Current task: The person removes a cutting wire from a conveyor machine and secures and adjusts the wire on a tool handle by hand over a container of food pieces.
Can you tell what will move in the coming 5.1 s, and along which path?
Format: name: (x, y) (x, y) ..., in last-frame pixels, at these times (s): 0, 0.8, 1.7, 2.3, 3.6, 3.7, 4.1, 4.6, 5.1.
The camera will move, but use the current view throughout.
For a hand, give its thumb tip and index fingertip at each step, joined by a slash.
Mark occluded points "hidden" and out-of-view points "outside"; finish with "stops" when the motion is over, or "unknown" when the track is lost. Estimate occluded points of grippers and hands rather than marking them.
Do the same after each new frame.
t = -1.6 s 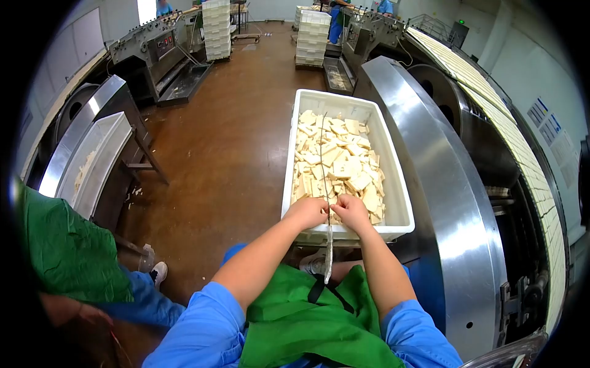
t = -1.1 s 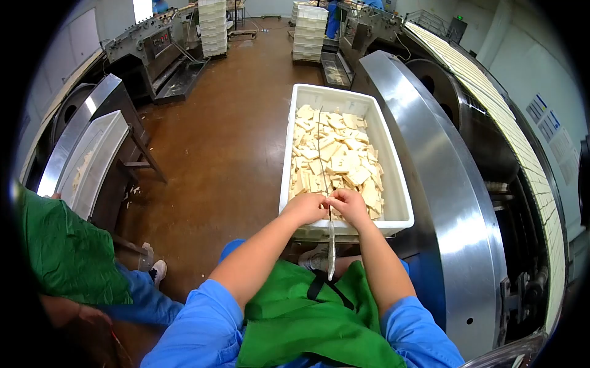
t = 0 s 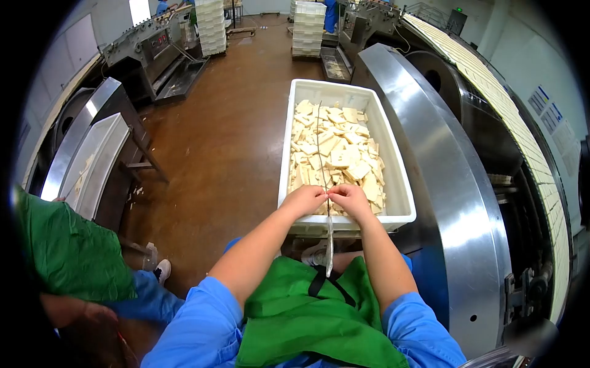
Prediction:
right hand: (331, 196)/(330, 195) (329, 199)/(328, 197) (333, 205)/(321, 188) (333, 205)/(320, 185) (332, 206)/(321, 188) (331, 206)/(321, 188) (328, 206)/(321, 190) (326, 200)/(319, 189) (329, 191)/(326, 191)

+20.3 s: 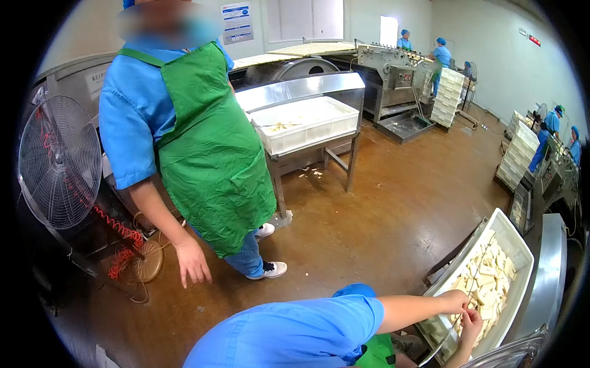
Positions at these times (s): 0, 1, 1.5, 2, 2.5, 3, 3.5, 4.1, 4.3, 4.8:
wire hook tool with wrapped handle: (468, 297) (466, 305) (468, 302) (468, 302) (469, 300) (467, 298) (465, 307) (463, 312) stops

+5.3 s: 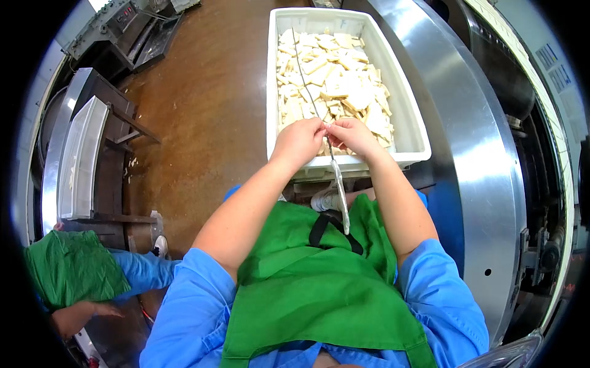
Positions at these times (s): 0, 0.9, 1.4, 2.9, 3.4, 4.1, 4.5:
right hand: (327, 126)/(328, 138) (326, 132)/(329, 139) (325, 134)/(329, 141) (324, 132)/(330, 139) (333, 117)/(331, 130) stops

